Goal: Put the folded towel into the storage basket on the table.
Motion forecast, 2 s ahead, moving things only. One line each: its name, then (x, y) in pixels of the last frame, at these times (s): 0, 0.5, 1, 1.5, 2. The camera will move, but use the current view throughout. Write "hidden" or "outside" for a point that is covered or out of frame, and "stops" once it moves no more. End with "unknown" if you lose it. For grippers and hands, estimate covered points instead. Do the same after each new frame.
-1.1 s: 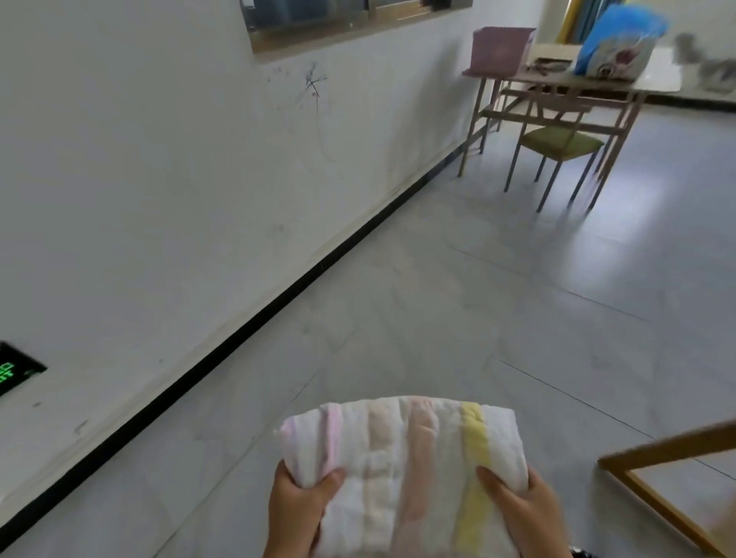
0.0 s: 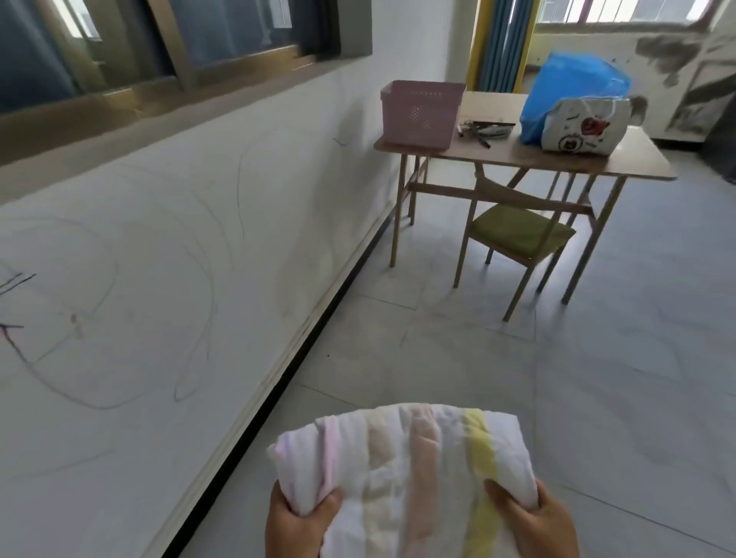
folded white striped towel: (405, 483) (417, 245) (422, 160) (421, 65) (419, 100)

